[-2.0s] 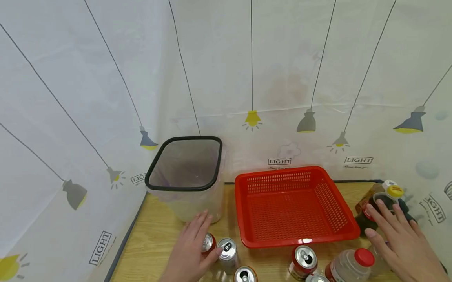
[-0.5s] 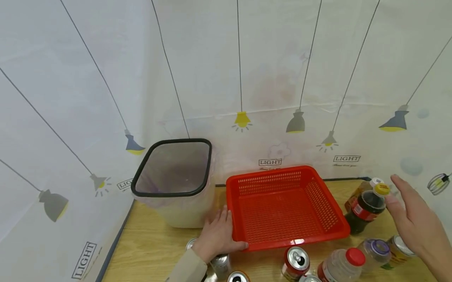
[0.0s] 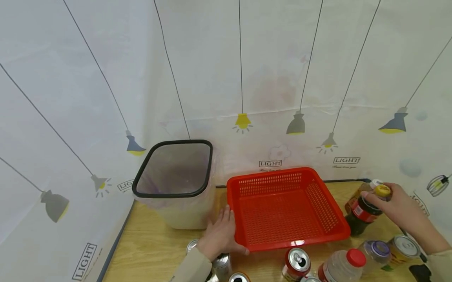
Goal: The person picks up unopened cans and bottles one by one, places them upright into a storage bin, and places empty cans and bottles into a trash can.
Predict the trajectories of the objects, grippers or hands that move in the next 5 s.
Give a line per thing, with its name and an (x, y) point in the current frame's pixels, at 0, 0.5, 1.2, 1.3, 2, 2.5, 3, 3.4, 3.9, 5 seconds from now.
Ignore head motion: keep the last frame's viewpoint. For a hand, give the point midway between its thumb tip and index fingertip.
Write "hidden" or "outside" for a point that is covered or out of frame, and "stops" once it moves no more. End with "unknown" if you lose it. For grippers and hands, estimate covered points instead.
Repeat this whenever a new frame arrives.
cola bottle with yellow cap: (365, 211) (365, 211) (373, 212) (377, 209) (370, 187) (336, 169) (311, 171) (303, 176) (302, 180) (302, 180)
right hand: (365, 187) (362, 191) (376, 191) (379, 186) (372, 159) (334, 145) (309, 154) (301, 159) (299, 162) (304, 148)

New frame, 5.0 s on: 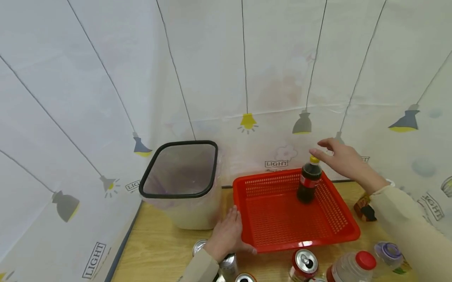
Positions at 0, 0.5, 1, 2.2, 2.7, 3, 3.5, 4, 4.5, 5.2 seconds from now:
clear water bottle with red cap: (349, 269) (349, 269) (349, 269) (349, 269) (347, 270) (347, 270) (353, 267) (363, 255) (348, 215) (325, 193)
right hand: (311, 148) (347, 165) (355, 207) (341, 238) (333, 248) (333, 249) (338, 242) (350, 228) (342, 191) (322, 170)

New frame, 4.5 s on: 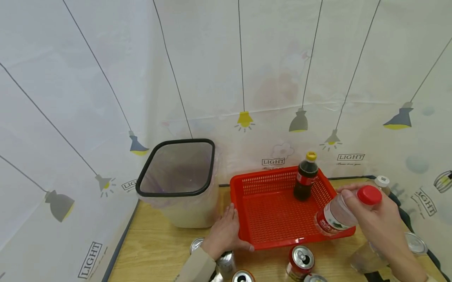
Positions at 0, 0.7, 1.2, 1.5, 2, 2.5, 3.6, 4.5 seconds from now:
clear water bottle with red cap: (343, 211) (321, 190) (314, 188) stops
right hand: (338, 187) (318, 167) (310, 167) (312, 169) (307, 170) (313, 168) (370, 169) (379, 151)

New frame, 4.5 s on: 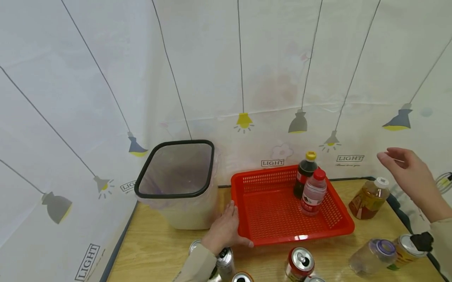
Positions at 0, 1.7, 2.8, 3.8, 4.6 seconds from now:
amber tea bottle with white cap: (369, 199) (367, 198) (371, 181) (352, 191) (323, 208)
right hand: (378, 153) (367, 182) (378, 166) (353, 178) (320, 196)

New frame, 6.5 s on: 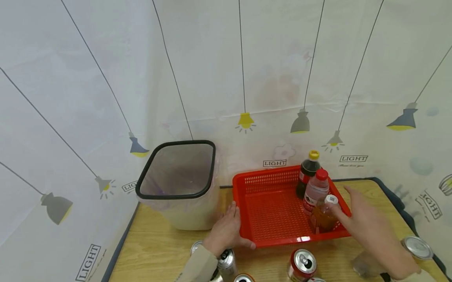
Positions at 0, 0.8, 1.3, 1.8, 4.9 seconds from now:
yellow and green can: (414, 251) (414, 251) (414, 251) (411, 253) (419, 234)
right hand: (331, 194) (400, 201) (417, 216) (409, 224) (386, 215)

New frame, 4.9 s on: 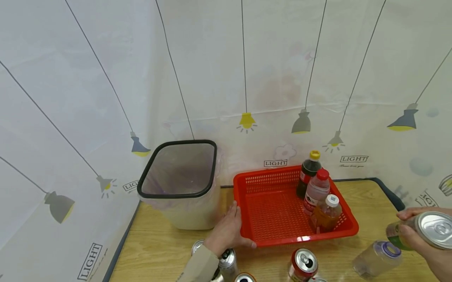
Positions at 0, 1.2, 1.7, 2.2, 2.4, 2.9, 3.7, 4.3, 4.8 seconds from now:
yellow and green can: (420, 233) (310, 194) (292, 184) (287, 183) (286, 184) (287, 182) (289, 183) stops
right hand: (387, 215) (295, 182) (281, 173) (280, 175) (282, 175) (284, 179) (283, 176) (280, 177) (285, 188)

